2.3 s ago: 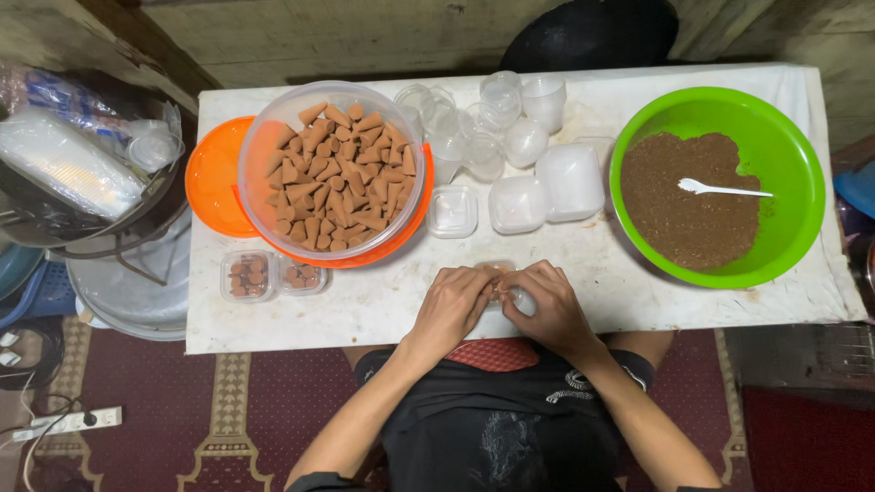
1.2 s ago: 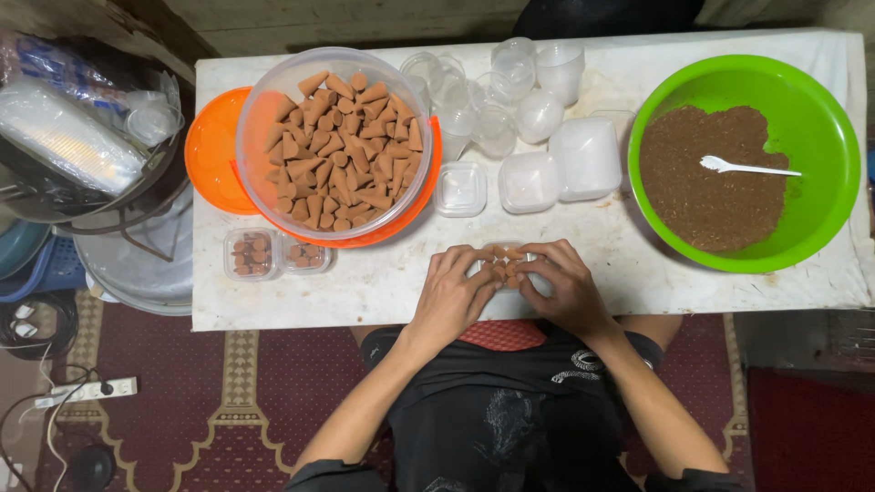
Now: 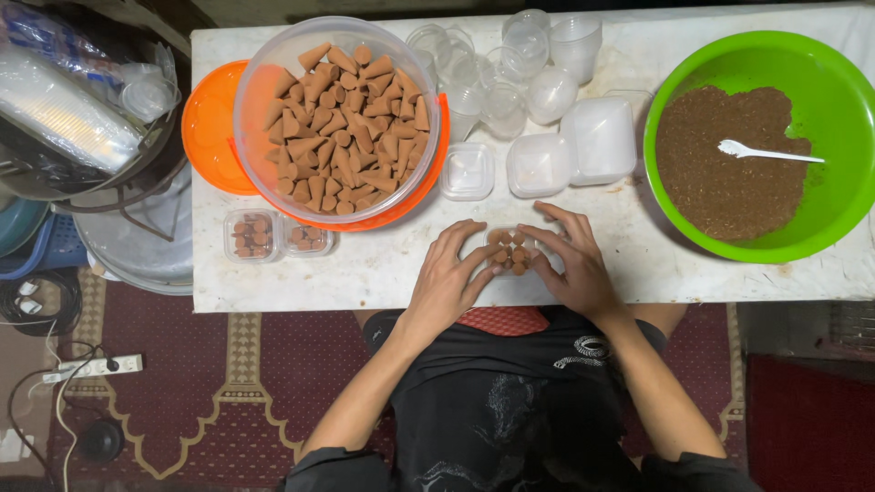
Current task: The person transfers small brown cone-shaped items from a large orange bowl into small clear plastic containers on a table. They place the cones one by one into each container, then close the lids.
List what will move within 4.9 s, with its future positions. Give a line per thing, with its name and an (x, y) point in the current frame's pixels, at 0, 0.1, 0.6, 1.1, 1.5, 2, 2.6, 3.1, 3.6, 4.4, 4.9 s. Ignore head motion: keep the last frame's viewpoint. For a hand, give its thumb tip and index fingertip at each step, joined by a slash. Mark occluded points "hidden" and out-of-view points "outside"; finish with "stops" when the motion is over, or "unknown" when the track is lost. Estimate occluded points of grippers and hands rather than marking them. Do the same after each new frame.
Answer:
small brown cone: hidden hidden hidden hidden hidden (318, 179) (489, 237) (504, 248) hidden hidden hidden
small brown cone: hidden hidden hidden hidden hidden (355, 134) (520, 219) (514, 250) hidden hidden hidden
left hand: (498, 267)/(499, 250) (495, 266)/(497, 248) (438, 257)/(442, 250) (354, 165)/(337, 158) (353, 165)/(338, 160) (312, 177)/(310, 177) (490, 244)/(479, 246) (501, 253)/(500, 246) (507, 257)/(506, 253) (502, 268)/(501, 256) (498, 260)/(495, 242)
right hand: (535, 251)/(516, 227) (541, 247)/(522, 227) (508, 197)/(498, 194) (386, 128)/(381, 115) (365, 130)/(372, 126) (366, 136)/(361, 139) (513, 214)/(521, 207) (517, 250)/(517, 246) (518, 254)/(517, 252) (527, 253)/(521, 248) (523, 254)/(509, 248)

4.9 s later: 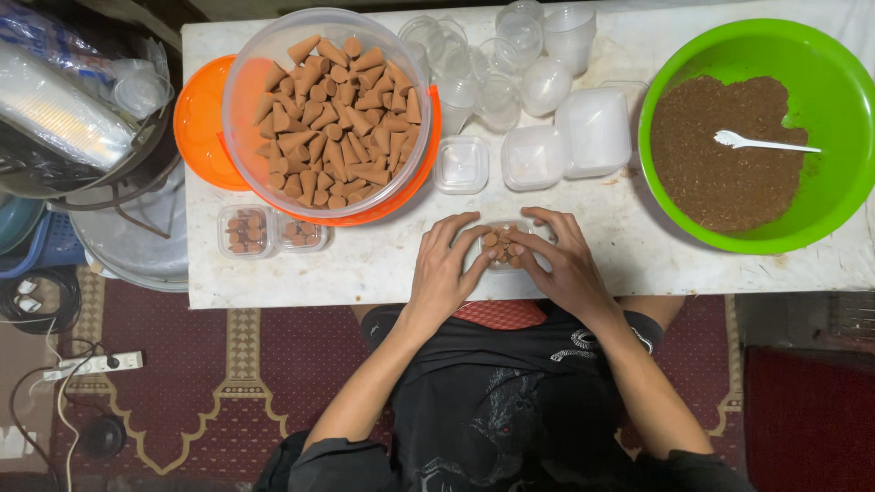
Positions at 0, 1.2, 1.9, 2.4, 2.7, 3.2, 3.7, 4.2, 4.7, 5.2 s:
small brown cone: hidden hidden hidden hidden hidden hidden (358, 148) (484, 222) (500, 238) (500, 253)
left hand: (493, 251)/(490, 232) (485, 251)/(498, 236) (449, 250)/(455, 242) (329, 171)/(323, 168) (290, 133)/(279, 124) (302, 134)/(300, 139) (365, 167)/(356, 129) (472, 226)/(470, 220) (491, 246)/(490, 245) (481, 250)/(481, 238)
right hand: (519, 244)/(504, 238) (523, 255)/(517, 245) (533, 202)/(519, 196) (448, 142)/(435, 140) (421, 151)/(405, 149) (451, 162)/(438, 161) (461, 188)/(452, 170) (495, 232)/(490, 217) (498, 250)/(508, 231) (511, 265)/(513, 258)

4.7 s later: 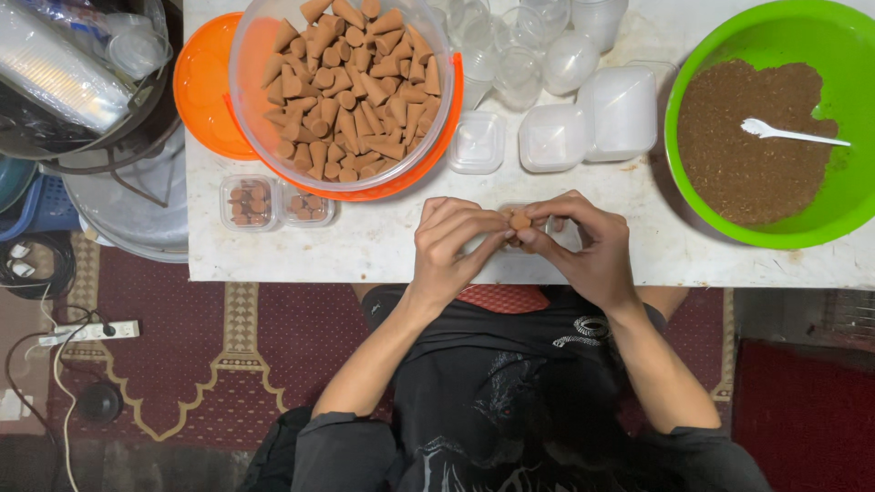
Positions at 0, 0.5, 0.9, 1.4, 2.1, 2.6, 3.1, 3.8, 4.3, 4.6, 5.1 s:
clear square plastic lid: (476, 142) (476, 142) (476, 142) (476, 142) (476, 142) (476, 142) (476, 142) (476, 142) (478, 141) (485, 138) (516, 159)
left hand: (510, 228)/(509, 227) (495, 232)/(497, 219) (502, 230)/(503, 200) (506, 234)/(503, 202) (513, 245)/(510, 213) (513, 243)/(509, 212) (480, 218)/(462, 179) (459, 217)/(443, 180) (458, 217)/(442, 182) (464, 219)/(452, 188) (495, 196)/(489, 162)
right hand: (516, 233)/(528, 213) (525, 249)/(527, 242) (515, 255)/(516, 250) (519, 253)/(515, 249) (539, 237)/(530, 216) (536, 233)/(528, 216) (524, 190)/(524, 177) (489, 171)/(497, 166) (487, 160)/(494, 160) (495, 143)/(500, 141) (553, 166)/(546, 173)

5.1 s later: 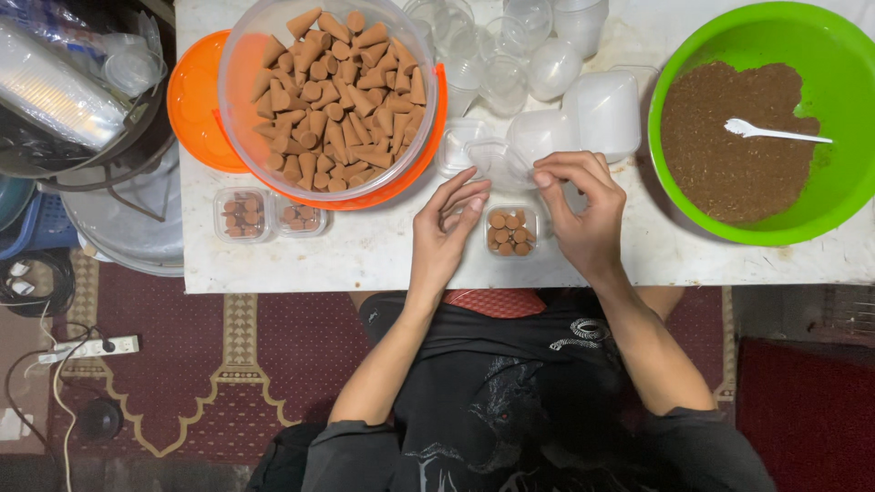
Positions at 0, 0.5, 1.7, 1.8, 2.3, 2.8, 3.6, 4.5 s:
clear square plastic lid: (503, 164) (522, 186) (523, 217) (523, 223) (527, 227) (518, 228) stops
left hand: (482, 200)/(476, 167) (498, 187)/(496, 159) (522, 191)/(533, 177) (520, 192)/(531, 182) (522, 226)/(517, 183) (505, 276)/(496, 197) (499, 266)/(495, 205) (500, 265)/(501, 204)
right hand: (537, 169)/(531, 176) (554, 210)/(545, 199) (523, 244)/(529, 240) (518, 252)/(549, 198) (514, 268)/(538, 193) (508, 264)/(525, 195) (512, 269)/(523, 198) (519, 259)/(522, 197)

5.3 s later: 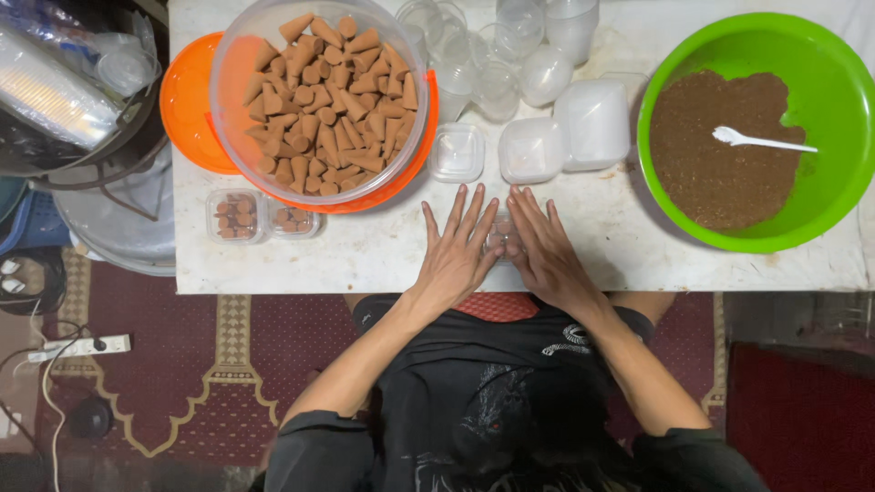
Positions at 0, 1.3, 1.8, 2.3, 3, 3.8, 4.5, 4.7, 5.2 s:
small clear square container of cones: (502, 236) (507, 235) (455, 234) (376, 242) (346, 237) stops
clear square plastic lid: (502, 234) (507, 232) (456, 231) (376, 239) (346, 234) stops
small clear square container: (530, 150) (530, 150) (530, 150) (530, 150) (530, 150) (535, 148) (508, 212) (495, 227) (488, 227)
left hand: (503, 248)/(497, 201) (507, 254)/(495, 205) (451, 252)/(454, 222) (402, 256)/(374, 231) (375, 253)/(349, 231) (473, 242)/(471, 226) (472, 234)/(469, 209) (484, 233)/(470, 213) (466, 223)/(464, 229)
right hand: (504, 248)/(507, 198) (512, 265)/(521, 220) (474, 258)/(469, 221) (405, 258)/(388, 230) (383, 249)/(363, 222) (530, 176)/(532, 173) (503, 239)/(505, 239) (495, 254)/(492, 252) (508, 226)/(514, 221)

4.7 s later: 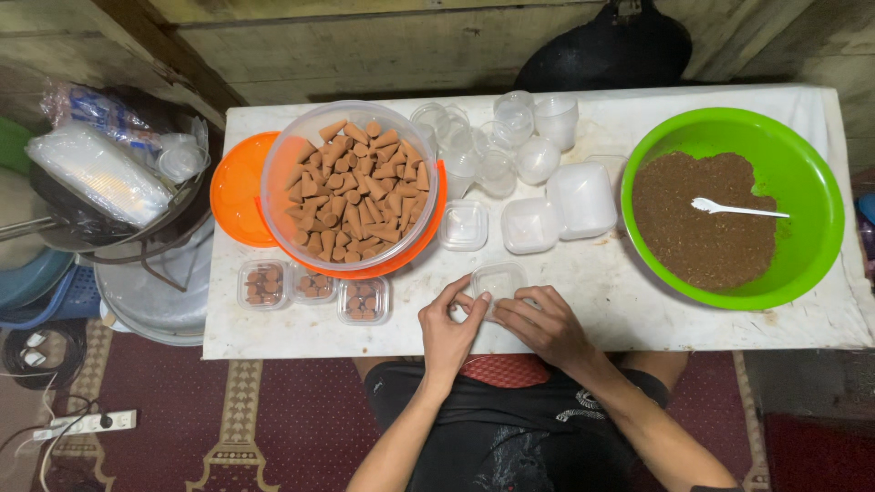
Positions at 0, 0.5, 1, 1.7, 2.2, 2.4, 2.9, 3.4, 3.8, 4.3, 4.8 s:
small brown cone: hidden hidden hidden hidden hidden hidden hidden (401, 192) (434, 220) (485, 254) (493, 282)
left hand: (488, 297)/(475, 279) (471, 288)/(470, 294) (474, 289)/(467, 305) (429, 301)/(425, 300) (339, 268)/(333, 268) (320, 252)/(312, 245) (324, 218)/(310, 203) (359, 189)/(365, 180) (357, 185)/(362, 181) (359, 188)/(354, 192) (366, 188)/(358, 186)
right hand: (499, 316)/(496, 315) (510, 290)/(516, 286) (515, 284)/(517, 295) (512, 262)/(521, 279) (409, 209)/(406, 202) (398, 210)/(400, 205) (404, 218)/(415, 197) (412, 193)/(420, 190) (444, 224)/(444, 216) (495, 257)/(493, 249) (499, 286)/(494, 280)

